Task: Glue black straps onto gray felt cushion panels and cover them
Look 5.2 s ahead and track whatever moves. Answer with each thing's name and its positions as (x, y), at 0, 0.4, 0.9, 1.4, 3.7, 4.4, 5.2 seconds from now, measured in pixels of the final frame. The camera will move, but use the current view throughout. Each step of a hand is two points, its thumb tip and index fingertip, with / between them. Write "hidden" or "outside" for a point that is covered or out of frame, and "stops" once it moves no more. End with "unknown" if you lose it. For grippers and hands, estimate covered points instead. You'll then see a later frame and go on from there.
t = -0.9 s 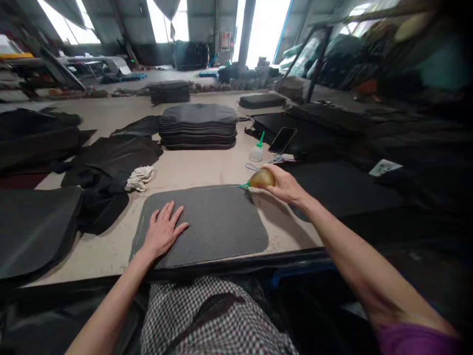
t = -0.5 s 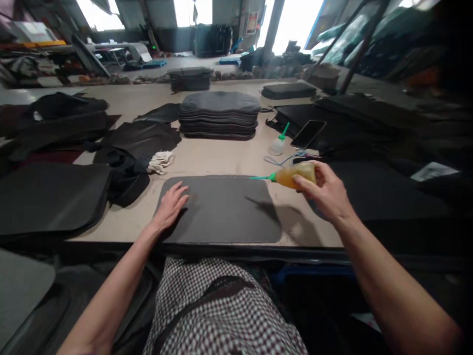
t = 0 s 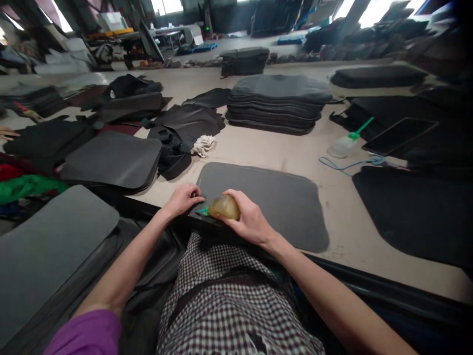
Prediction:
amber glue bottle with green nozzle: (224, 207) (228, 206) (317, 228) (449, 277) (345, 182) stops
black strap: hidden hidden hidden hidden (185, 129) (306, 246) (297, 229)
left hand: (203, 199)/(199, 198) (203, 200)/(197, 197) (203, 200)/(197, 197) (210, 192)/(207, 190) (193, 128)/(187, 125) (275, 283)/(282, 272) (290, 186)/(283, 196)
right hand: (221, 215)/(222, 196) (228, 214)/(224, 195) (325, 240)/(319, 214) outside unknown

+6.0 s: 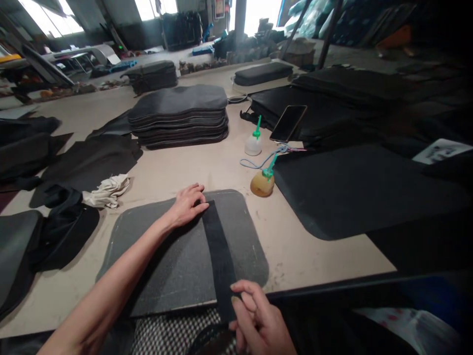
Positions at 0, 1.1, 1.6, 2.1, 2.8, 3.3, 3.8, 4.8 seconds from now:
black strap: (220, 256) (219, 252) (216, 243) (213, 243) (211, 244) (207, 241) stops
black strap: hidden hidden hidden hidden hidden hidden (68, 219) outside
left hand: (207, 204)/(204, 205) (208, 199)/(206, 200) (207, 195)/(204, 195) (204, 196)/(207, 198) (208, 212)/(205, 207) (169, 201)/(167, 196) (81, 228)/(73, 225) outside
right hand: (236, 294)/(228, 292) (233, 292)/(225, 292) (224, 280)/(220, 279) (222, 286)/(220, 280) (221, 290)/(218, 282) (221, 294)/(217, 280) (201, 308)/(205, 290) outside/(94, 327)

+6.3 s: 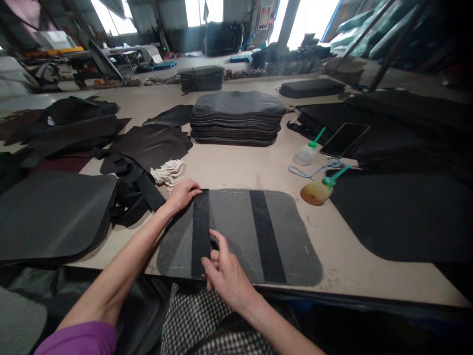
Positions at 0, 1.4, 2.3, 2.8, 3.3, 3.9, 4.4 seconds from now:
black strap: (201, 234) (192, 236) (195, 237) (214, 239) stops
black lining fabric with printed lettering: (406, 215) (406, 215) (406, 215) (406, 215) (406, 215) (409, 215) (417, 215)
left hand: (201, 191)/(200, 191) (199, 201)/(202, 196) (204, 209)/(205, 198) (205, 216)/(204, 198) unknown
right hand: (205, 260)/(207, 234) (195, 268)/(195, 264) (198, 273)/(197, 270) (222, 313)/(233, 304) (397, 262)/(384, 257) (390, 240)/(383, 240) (399, 266)/(374, 243)

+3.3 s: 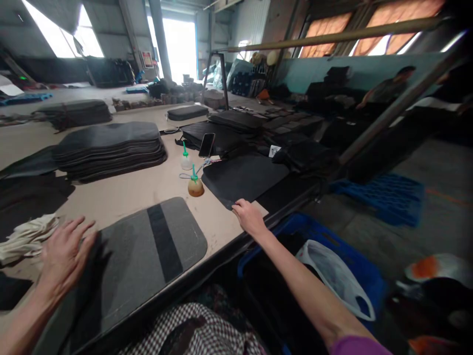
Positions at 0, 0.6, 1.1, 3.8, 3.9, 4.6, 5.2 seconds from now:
black lining fabric with printed lettering: (244, 177) (244, 179) (244, 178) (129, 264) (127, 265) (146, 253) (148, 252)
right hand: (235, 210)/(233, 210) (231, 199)/(232, 200) (238, 212)/(226, 205) (190, 223)/(196, 225) (190, 224)/(197, 226) (189, 226)/(199, 227) (188, 228)/(199, 227)

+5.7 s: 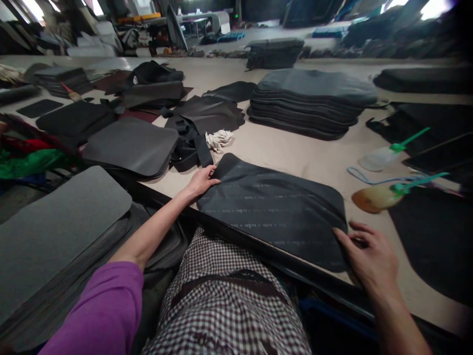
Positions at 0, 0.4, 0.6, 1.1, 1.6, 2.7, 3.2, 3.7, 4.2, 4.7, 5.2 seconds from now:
black lining fabric with printed lettering: (273, 209) (275, 209) (278, 206) (295, 200) (295, 197) (274, 211) stops
plain black cover panel: (132, 145) (132, 145) (132, 145) (132, 145) (132, 145) (132, 145) (132, 145) (132, 145) (132, 145) (131, 144) (107, 102)
gray felt panel: (55, 227) (55, 227) (55, 227) (55, 227) (55, 227) (55, 227) (55, 227) outside (102, 195) stops
left hand: (219, 182)/(217, 169) (219, 182)/(218, 170) (219, 181)/(218, 171) (219, 180)/(222, 167) (222, 180)/(223, 173) (249, 216)/(245, 192) (138, 204)/(131, 189) (57, 183)/(53, 168) (143, 184)/(141, 172) (148, 173)/(152, 168) unknown
right hand: (338, 231)/(347, 240) (340, 230)/(347, 240) (338, 231)/(347, 240) (345, 230)/(352, 217) (344, 226)/(330, 217) (304, 201)/(314, 188) unknown

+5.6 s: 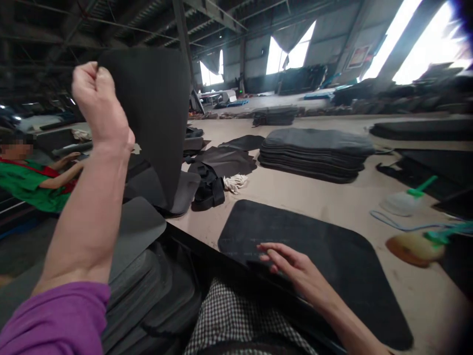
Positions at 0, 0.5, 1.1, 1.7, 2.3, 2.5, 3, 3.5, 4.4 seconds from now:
amber glue bottle with green nozzle: (415, 248) (415, 248) (415, 248) (415, 248) (415, 248) (415, 248) (411, 245) (318, 230) (249, 235)
plain black cover panel: (148, 123) (262, 236) (294, 259) (295, 253) stops
left hand: (99, 75)/(109, 78) (197, 179)/(194, 180) (228, 233)/(224, 230) (230, 233)/(221, 240) (262, 258)/(268, 238) (260, 260)/(267, 239) (261, 259)/(267, 239) (269, 266)/(267, 239) (272, 267)/(267, 246)
right hand: (270, 251)/(259, 246) (342, 268)/(334, 250) unknown

